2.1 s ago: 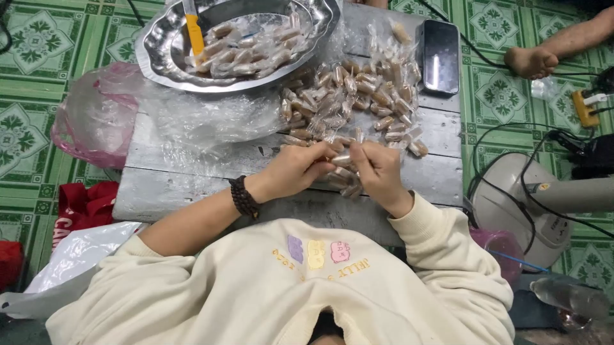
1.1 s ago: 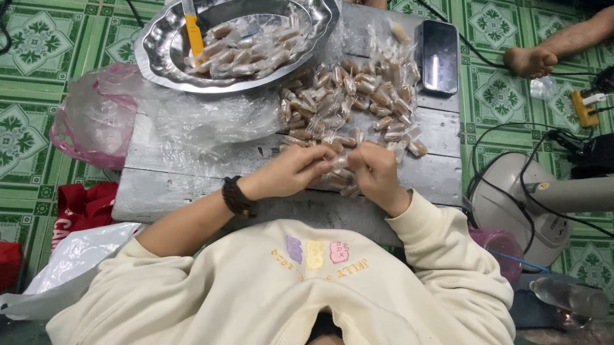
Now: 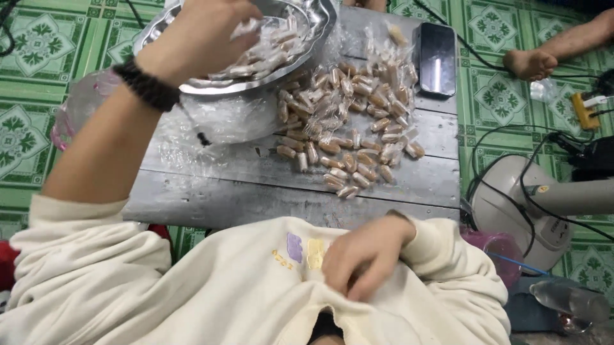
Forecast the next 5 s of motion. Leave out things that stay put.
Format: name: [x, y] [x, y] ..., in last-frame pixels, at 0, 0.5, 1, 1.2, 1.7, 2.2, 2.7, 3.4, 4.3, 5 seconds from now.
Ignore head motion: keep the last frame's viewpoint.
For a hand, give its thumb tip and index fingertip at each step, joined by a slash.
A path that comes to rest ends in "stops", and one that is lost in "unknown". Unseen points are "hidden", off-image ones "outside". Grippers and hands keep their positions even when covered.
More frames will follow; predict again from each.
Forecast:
clear plastic wrapper sheet: hidden hidden [220, 110] [310, 104] [340, 141] stops
left hand: [259, 35]/[256, 17] [211, 111]/[210, 92] [224, 95]/[225, 87] [286, 120]/[292, 114] [326, 167]/[338, 155] [320, 162]/[329, 155] [323, 163]/[324, 156] stops
right hand: [350, 299]/[357, 297] [339, 309]/[351, 299] [339, 306]/[352, 294] [341, 306]/[353, 295] [348, 309]/[357, 300] stops

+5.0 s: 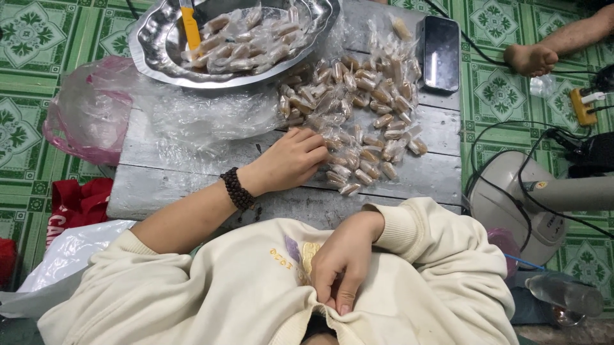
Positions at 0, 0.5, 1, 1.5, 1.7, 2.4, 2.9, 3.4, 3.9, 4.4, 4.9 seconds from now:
brown candy piece: hidden hidden [377, 90] [341, 146] [333, 148] [333, 146] [333, 143] [333, 144] [339, 141] [339, 142] hidden
left hand: [318, 162]/[322, 156] [318, 161]/[320, 160] [320, 162]/[322, 161] [324, 157]/[328, 156] [321, 153]/[327, 149] [324, 142]/[327, 141] [327, 148]/[326, 140] [331, 133]/[327, 128] [339, 143]/[334, 136] [335, 142]/[340, 138] [332, 141]/[342, 135]
right hand: [344, 312]/[350, 304] [383, 84]/[385, 78] [370, 89]/[373, 80] [344, 144]/[346, 138] [337, 146]/[338, 141] [337, 149]/[335, 143] [336, 154]/[343, 143] [358, 142]/[363, 143] [341, 156]/[338, 142] [339, 150]/[333, 137] [334, 164]/[336, 127]

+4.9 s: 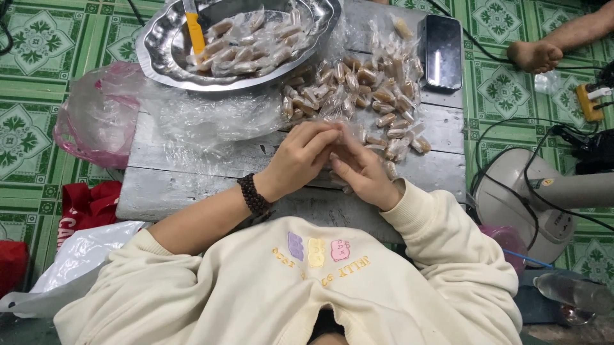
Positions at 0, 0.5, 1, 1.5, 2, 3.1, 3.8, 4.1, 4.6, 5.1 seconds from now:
brown candy piece: hidden hidden hidden [342, 133] [341, 128] [343, 133] [341, 131] [338, 126] [337, 121] [344, 130]
clear plastic wrapper sheet: [345, 132] [347, 137] [349, 137] [345, 133] [344, 129] [347, 132] [345, 130] [343, 125] [341, 119] [350, 129]
left hand: [333, 140]/[343, 134] [335, 148]/[347, 138] [332, 144]/[344, 132] [333, 142]/[347, 133] [336, 141]/[351, 118] [332, 138]/[347, 124] [327, 134]/[334, 129] [319, 130]/[334, 126] [325, 137]/[333, 117] [326, 134]/[343, 117]
right hand: [336, 163]/[337, 126] [336, 162]/[334, 124] [328, 172]/[338, 122] [336, 161]/[343, 116] [339, 159]/[330, 145] [333, 162]/[342, 116] [324, 174]/[334, 121] [326, 177]/[339, 126] [333, 176]/[348, 121] [358, 151]/[350, 126]

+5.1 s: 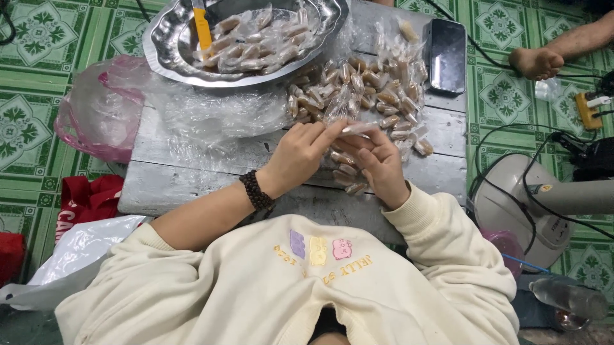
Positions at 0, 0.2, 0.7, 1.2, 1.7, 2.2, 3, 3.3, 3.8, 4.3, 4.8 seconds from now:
brown candy piece: [349, 129] [350, 141] [347, 159] [349, 157] [347, 158] [341, 160] [342, 166] [347, 162] [286, 47] hidden hidden
clear plastic wrapper sheet: [355, 128] [357, 140] [347, 159] [349, 157] [347, 158] [341, 160] [342, 166] [347, 162] [288, 47] hidden hidden
clear plastic wrapper sheet: [342, 105] [342, 105] [342, 105] [342, 105] [342, 105] [342, 105] [342, 105] [342, 105] [342, 105] [342, 105] [355, 120]
left hand: [331, 133]/[348, 116] [334, 144]/[357, 130] [338, 164]/[347, 148] [338, 156]/[348, 145] [336, 154]/[343, 158] [329, 150]/[341, 161] [328, 163]/[343, 170] [337, 172]/[351, 149] [279, 47]/[277, 57] [277, 101]/[286, 95] [332, 129]/[340, 113]
right hand: [362, 151]/[354, 126] [361, 140]/[356, 137] [357, 150]/[352, 158] [365, 146]/[356, 157] [356, 148]/[347, 154] [348, 162]/[340, 150] [352, 164]/[340, 151] [363, 141]/[357, 173] [343, 155]/[343, 145] [339, 157]/[345, 146] [358, 138]/[356, 132]

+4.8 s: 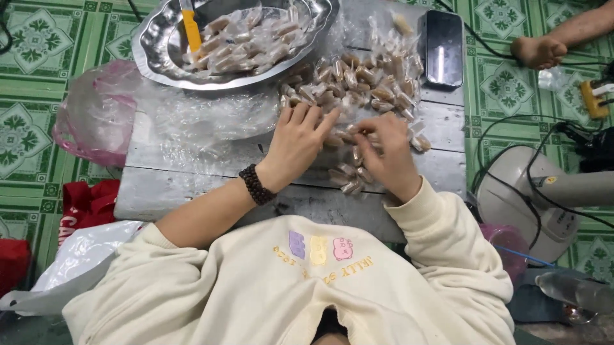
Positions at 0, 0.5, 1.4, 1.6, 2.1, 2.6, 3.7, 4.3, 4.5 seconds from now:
clear plastic wrapper sheet: [343, 117] [345, 121] [350, 127] [353, 133] [348, 137] [341, 134] [354, 134] [350, 122] [350, 121]
left hand: [329, 126]/[337, 110] [327, 130]/[323, 90] [338, 138]/[334, 103] [339, 143]/[334, 101] [343, 143]/[329, 85] [334, 137]/[325, 92] [350, 133]/[353, 138] [338, 132]/[339, 124] [335, 126]/[341, 123]
right hand: [356, 134]/[353, 128] [349, 142]/[350, 137] [351, 137]/[388, 104] [360, 134]/[381, 101] [360, 135]/[367, 133] [360, 132]/[361, 133] [363, 133]/[358, 130] [345, 153]/[355, 111] [342, 160]/[356, 108]

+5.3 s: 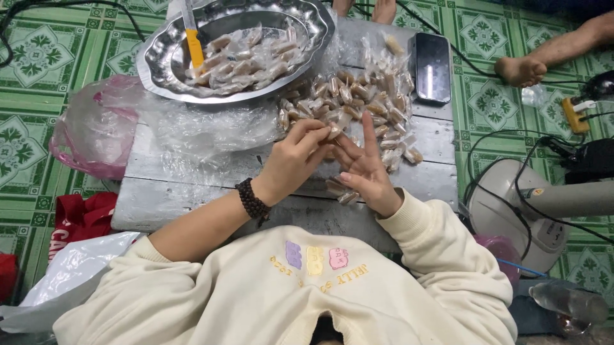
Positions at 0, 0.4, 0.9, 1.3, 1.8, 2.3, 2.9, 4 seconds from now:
clear plastic wrapper sheet: [335, 128] [335, 123] [335, 129] [346, 140] [342, 153] [341, 150] [341, 149] [338, 153]
brown candy piece: [333, 132] [331, 129] [333, 135] [343, 144] [342, 147] [341, 150] [341, 149] [338, 153]
left hand: [331, 141]/[329, 130] [320, 135]/[331, 120] [327, 144]/[334, 124] [333, 153]/[341, 128] [338, 167]/[348, 156] [330, 146]/[341, 144] [329, 149]/[328, 152] [326, 150]/[324, 156]
right hand: [337, 176]/[365, 115] [344, 167]/[365, 114] [347, 163]/[359, 115] [343, 163]/[357, 122] [346, 155]/[340, 144] [356, 145]/[349, 143] [353, 147]/[349, 142] [352, 151]/[342, 145]

